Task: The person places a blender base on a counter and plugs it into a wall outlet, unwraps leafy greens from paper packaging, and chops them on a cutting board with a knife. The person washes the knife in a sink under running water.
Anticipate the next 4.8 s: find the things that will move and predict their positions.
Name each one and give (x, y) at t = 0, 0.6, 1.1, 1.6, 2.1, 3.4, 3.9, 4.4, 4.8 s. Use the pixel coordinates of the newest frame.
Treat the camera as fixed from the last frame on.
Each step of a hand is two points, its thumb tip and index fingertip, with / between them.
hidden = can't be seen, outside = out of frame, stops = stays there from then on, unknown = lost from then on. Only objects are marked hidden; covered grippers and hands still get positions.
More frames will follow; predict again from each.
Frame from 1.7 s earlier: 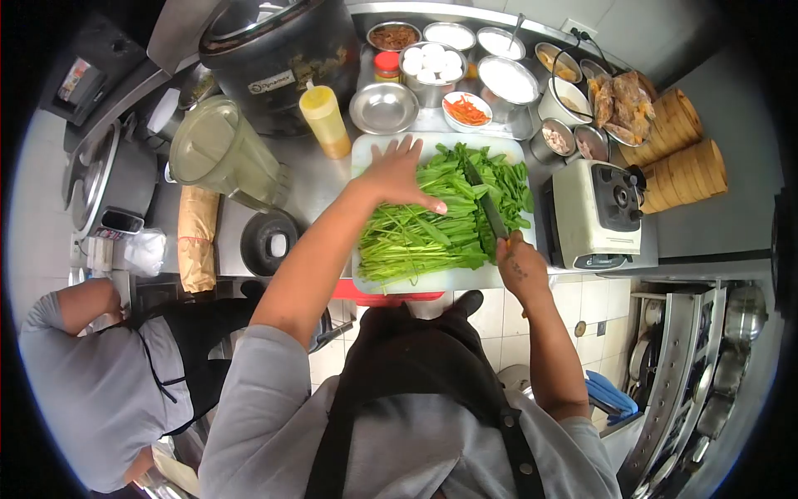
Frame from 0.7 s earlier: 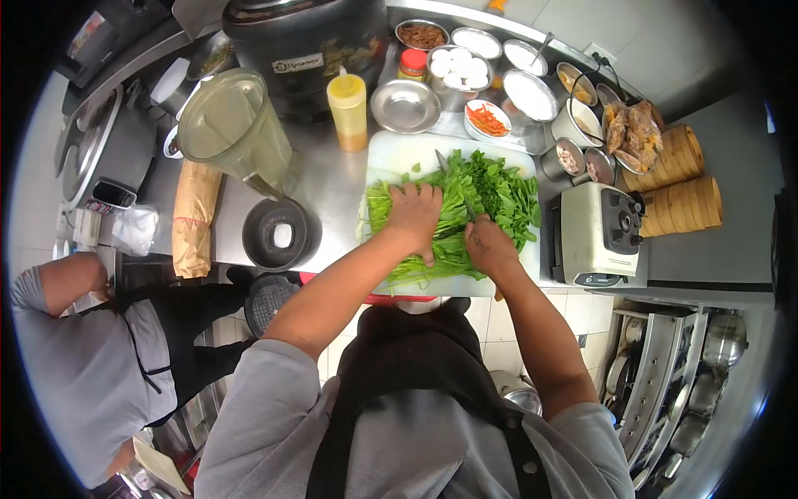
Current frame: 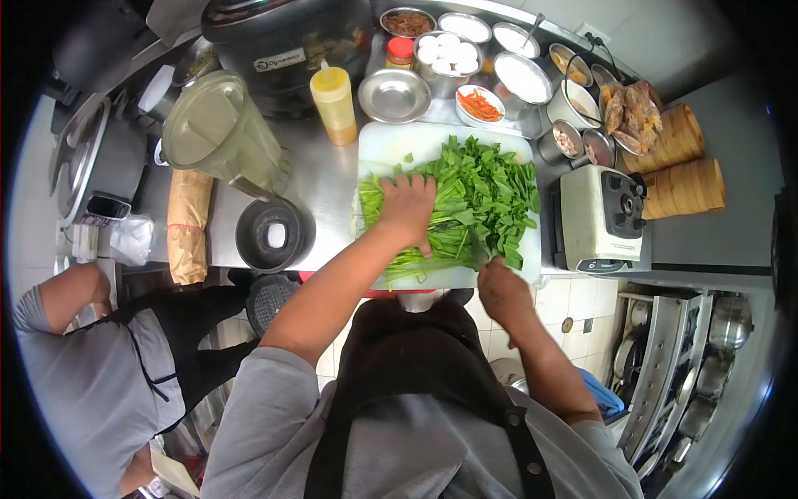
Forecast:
chef's knife with orange handle: (481, 256) (495, 220) (462, 218) (458, 210) (457, 245) (431, 205) (441, 232) (440, 245) (443, 238)
left hand: (425, 245)/(427, 180) (429, 245)/(420, 167) (420, 246)/(412, 179) (417, 242)/(410, 183) (419, 245)/(411, 182) (403, 242)/(391, 186) (400, 237)/(389, 185) (402, 237)/(390, 184) (400, 241)/(387, 170)
right hand: (481, 264)/(491, 268) (504, 237)/(511, 243) (466, 233)/(474, 237) (453, 225)/(461, 234) (458, 260)/(467, 266) (436, 223)/(447, 224) (445, 244)/(454, 245) (441, 266)/(450, 271) (448, 251)/(458, 258)

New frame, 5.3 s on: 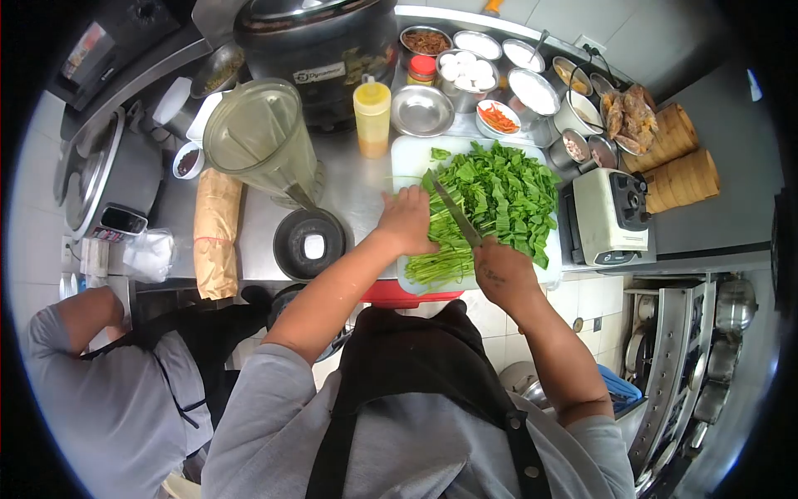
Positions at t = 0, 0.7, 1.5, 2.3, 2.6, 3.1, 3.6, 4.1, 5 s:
chef's knife with orange handle: (468, 228) (455, 235) (461, 252) (463, 233) (500, 224) (533, 240) (593, 299) (615, 348) (612, 425)
bunch of green vegetable stems: (421, 240) (420, 238) (424, 244) (420, 249) (427, 249) (427, 232) (398, 208) (497, 230) (588, 288)
left hand: (434, 245)/(421, 194) (434, 242)/(422, 197) (451, 260)/(428, 184) (436, 267)/(425, 197) (441, 281)/(433, 195) (429, 256)/(437, 201) (414, 221)/(400, 182) (500, 234)/(505, 197) (588, 283)/(592, 284)
right hand: (485, 250)/(490, 252) (461, 250)/(465, 250) (461, 263)/(470, 268) (476, 255)/(485, 260) (508, 246)/(515, 254) (531, 262)/(527, 272) (587, 312)/(573, 319) (606, 357)/(593, 360) (607, 428)/(598, 428)

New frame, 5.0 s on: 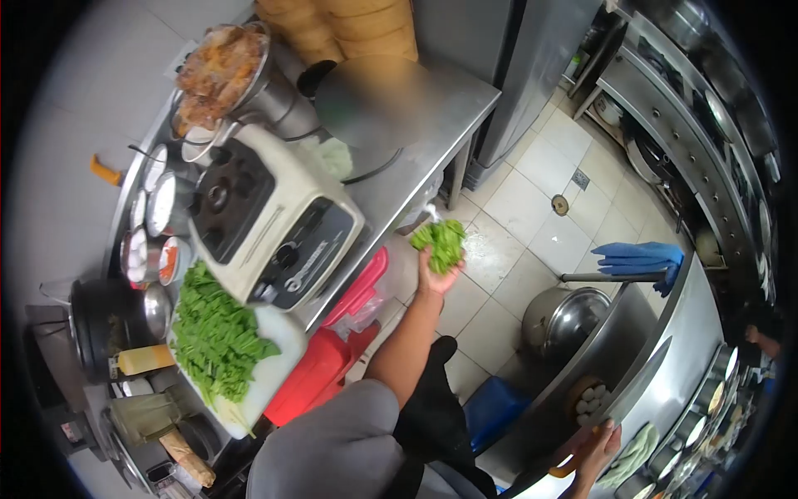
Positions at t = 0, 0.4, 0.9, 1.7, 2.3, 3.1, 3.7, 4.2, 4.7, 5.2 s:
chef's knife with orange handle: (626, 402) (623, 353) (586, 372) (400, 423) (301, 485) (298, 481) (330, 490) (512, 446) (595, 438) (662, 307)
small handful of green stem scraps: (228, 410) (228, 410) (228, 410) (228, 410) (208, 393) (249, 424) (248, 420) (386, 395) (454, 258) hidden
left hand: (426, 242)/(444, 228) (386, 185)/(400, 182) (446, 259)/(434, 237) (240, 421)/(190, 400) (209, 404)/(199, 394) (244, 436)/(232, 428) (239, 431)/(235, 424) (392, 411)/(388, 413) (464, 255)/(452, 261) (435, 225)/(429, 222)
right hand: (614, 417)/(601, 419) (614, 366)/(604, 370) (578, 386)/(572, 393) (404, 445)/(415, 450) (304, 497)/outside outside outside (497, 467)/(495, 465) (582, 457)/(569, 462) (658, 323)/(646, 341)

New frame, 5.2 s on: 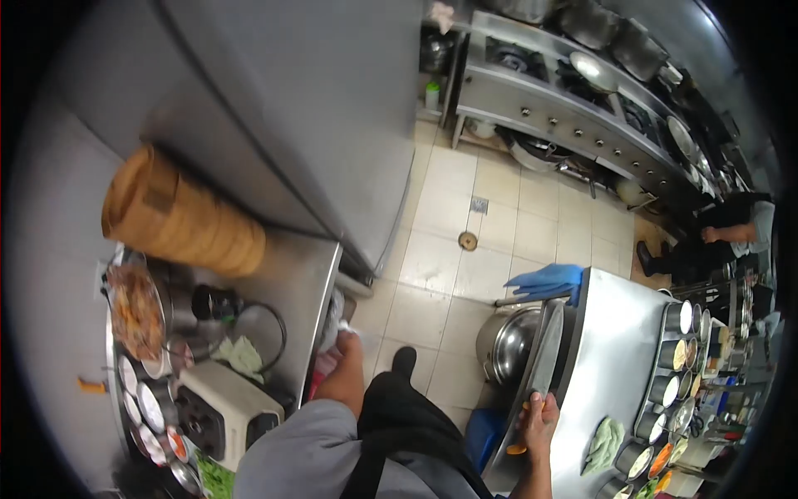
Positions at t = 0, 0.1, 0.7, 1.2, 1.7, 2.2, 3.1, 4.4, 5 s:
chef's knife with orange handle: (542, 371) (551, 356) (599, 191) (619, 102) hidden hidden (621, 89) (625, 147) (653, 174)
large steel mixing bowl: hidden hidden hidden hidden hidden hidden hidden (422, 51) (452, 11)
left hand: (352, 338)/(347, 336) (373, 335)/(371, 333) (455, 139)/(455, 142) (446, 77)/(446, 81) (435, 60)/(436, 65) (434, 65)/(436, 68) (426, 31)/(427, 32) (408, 53)/(406, 58) (431, 7)/(422, 14)
right hand: (538, 389)/(534, 402) (545, 373)/(540, 387) (598, 201)/(597, 211) (613, 107)/(612, 114) (598, 66)/(596, 74) (583, 62)/(583, 70) (605, 95)/(602, 103) (617, 146)/(612, 152) (649, 168)/(642, 174)

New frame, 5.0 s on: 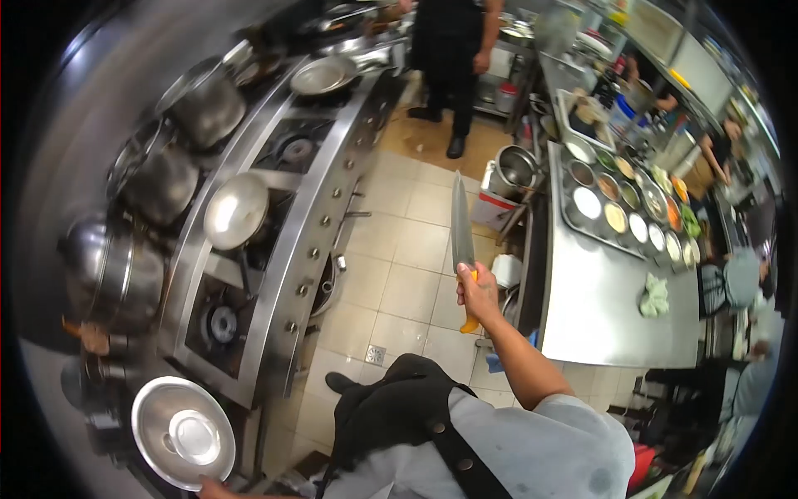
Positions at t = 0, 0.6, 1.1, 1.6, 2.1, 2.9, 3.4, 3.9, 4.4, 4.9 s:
chef's knife with orange handle: (464, 253) (661, 333) (674, 371) (373, 286) (178, 319) (142, 384) (128, 412) (132, 430) (138, 424) (125, 419)
large steel mixing bowl: (183, 433) (511, 285) (617, 297) hidden hidden hidden hidden hidden hidden hidden
left hand: (193, 469)/(203, 473) (457, 281)/(450, 268) (587, 284)/(564, 284) (249, 345)/(258, 343) (176, 441)/(179, 439) (120, 429)/(121, 431) (112, 426)/(115, 423) (131, 423)/(132, 419) (137, 420)/(143, 419) (110, 418)/(118, 420)
right hand: (459, 263)/(461, 274) (647, 342)/(638, 345) (645, 388)/(639, 391) (380, 324)/(388, 334) (183, 334)/(197, 334) (145, 392)/(149, 388) (129, 413)/(127, 406) (125, 427)/(125, 423) (128, 423)/(128, 415) (125, 419)/(123, 408)

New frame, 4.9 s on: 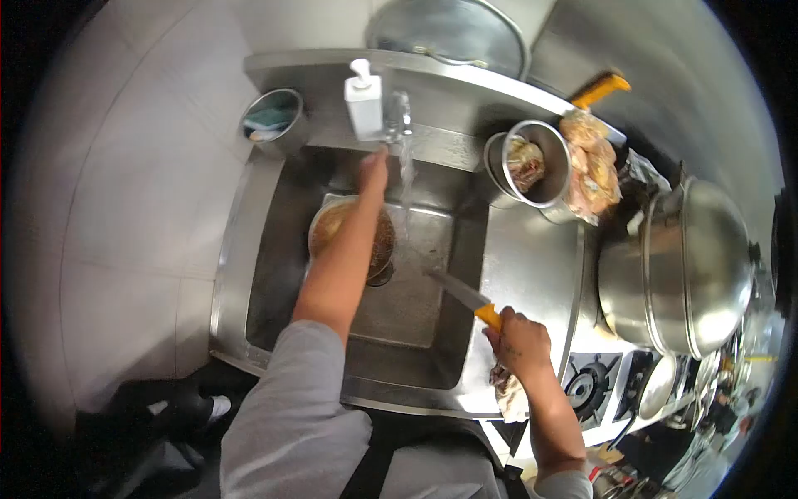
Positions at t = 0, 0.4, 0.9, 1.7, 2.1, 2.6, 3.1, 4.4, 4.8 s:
chef's knife with orange handle: (475, 302) (498, 368) (556, 411) outside outside outside outside hidden hidden
left hand: (384, 145)/(384, 161) (385, 155)/(378, 136) (373, 300)/(362, 290) (606, 450)/(615, 442) (584, 496)/(592, 490) outside outside outside outside
right hand: (491, 326)/(509, 316) (507, 397)/(526, 381) (557, 434)/(565, 417) outside outside outside outside unknown

